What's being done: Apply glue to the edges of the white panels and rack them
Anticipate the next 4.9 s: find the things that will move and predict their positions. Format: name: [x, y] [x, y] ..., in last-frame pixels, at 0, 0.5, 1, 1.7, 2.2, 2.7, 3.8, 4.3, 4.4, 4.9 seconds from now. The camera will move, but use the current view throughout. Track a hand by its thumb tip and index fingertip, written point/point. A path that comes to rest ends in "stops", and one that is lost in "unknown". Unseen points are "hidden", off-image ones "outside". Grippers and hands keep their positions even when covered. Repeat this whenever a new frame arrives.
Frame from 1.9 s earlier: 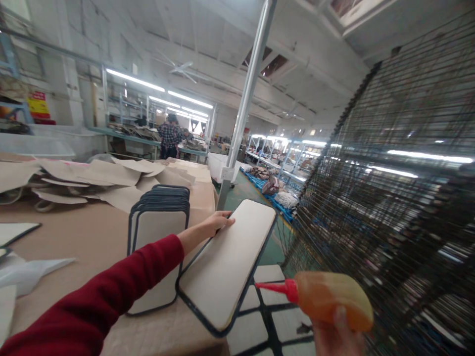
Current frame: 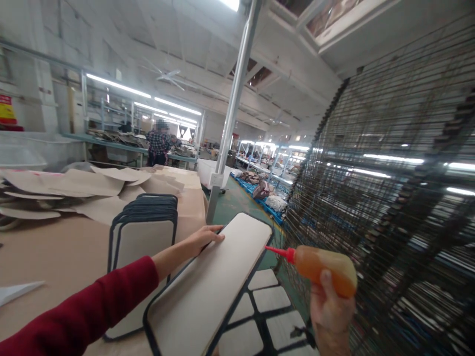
amber glue bottle with red nozzle: [324, 268] [299, 296] [335, 286] [345, 279] [346, 279] [309, 283] [289, 333] [287, 323] [309, 290] [289, 273]
white panel with dark trim: [213, 285] [212, 281] [217, 288] [211, 293] [212, 293] [220, 293] [240, 298] [228, 292] [223, 290] [214, 293]
left hand: [228, 240]/[230, 230] [227, 242]/[226, 231] [223, 251]/[223, 238] [220, 255]/[226, 242] [219, 256]/[227, 243] [230, 253]/[234, 241] [241, 263]/[255, 247] [233, 254]/[249, 241] [230, 253]/[246, 241] [225, 255]/[244, 244]
right hand: [323, 268]/[330, 266] [305, 299]/[307, 295] [338, 289]/[345, 279] [345, 280]/[354, 274] [348, 281]/[357, 273] [313, 288]/[319, 277] [300, 328]/[308, 296] [296, 318]/[308, 295] [304, 295]/[319, 284] [283, 280]/[309, 273]

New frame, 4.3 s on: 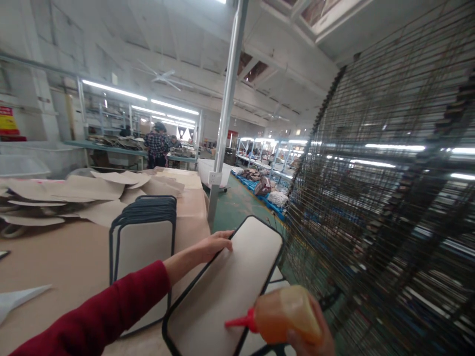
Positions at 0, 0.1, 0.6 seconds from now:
amber glue bottle with red nozzle: [286, 315] [307, 282] [287, 266]
white panel with dark trim: [226, 287] [222, 286] [213, 289]
right hand: [294, 310]/[306, 287] [302, 287]/[318, 276] [280, 274]/[307, 266]

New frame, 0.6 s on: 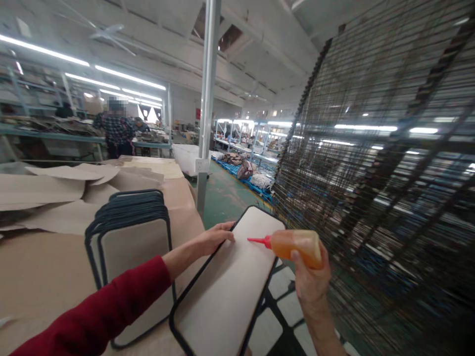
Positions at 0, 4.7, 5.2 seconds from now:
amber glue bottle with red nozzle: [295, 247] hidden [334, 228]
white panel with dark trim: [138, 275] [137, 282] [194, 313]
left hand: [232, 244]/[247, 228] [126, 261]/[110, 266] [219, 277]/[229, 257]

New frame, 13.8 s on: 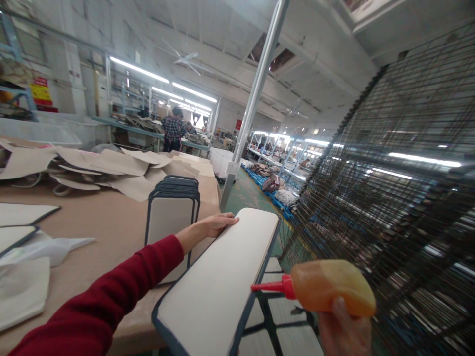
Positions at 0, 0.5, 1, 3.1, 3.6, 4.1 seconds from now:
amber glue bottle with red nozzle: [330, 287] [329, 290] [330, 294] hidden hidden [314, 316]
white panel with dark trim: [224, 275] [228, 271] [230, 262] [241, 242] [242, 240] [244, 239]
left hand: [243, 220]/[238, 221] [244, 216]/[238, 217] [242, 211]/[236, 213] [223, 209]/[221, 208] unknown

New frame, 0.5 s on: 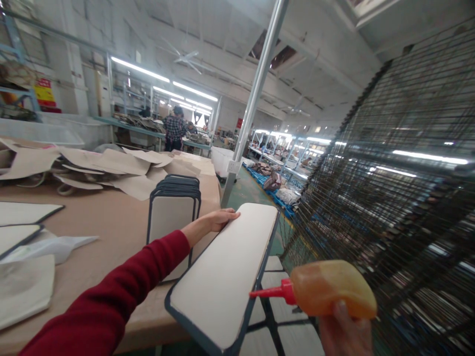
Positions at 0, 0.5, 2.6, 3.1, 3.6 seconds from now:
amber glue bottle with red nozzle: [330, 289] [331, 292] hidden hidden [315, 315]
white panel with dark trim: [229, 269] [231, 261] [241, 241] [243, 239] [245, 238]
left hand: [245, 215]/[238, 216] [243, 210]/[237, 211] [224, 207]/[221, 206] unknown

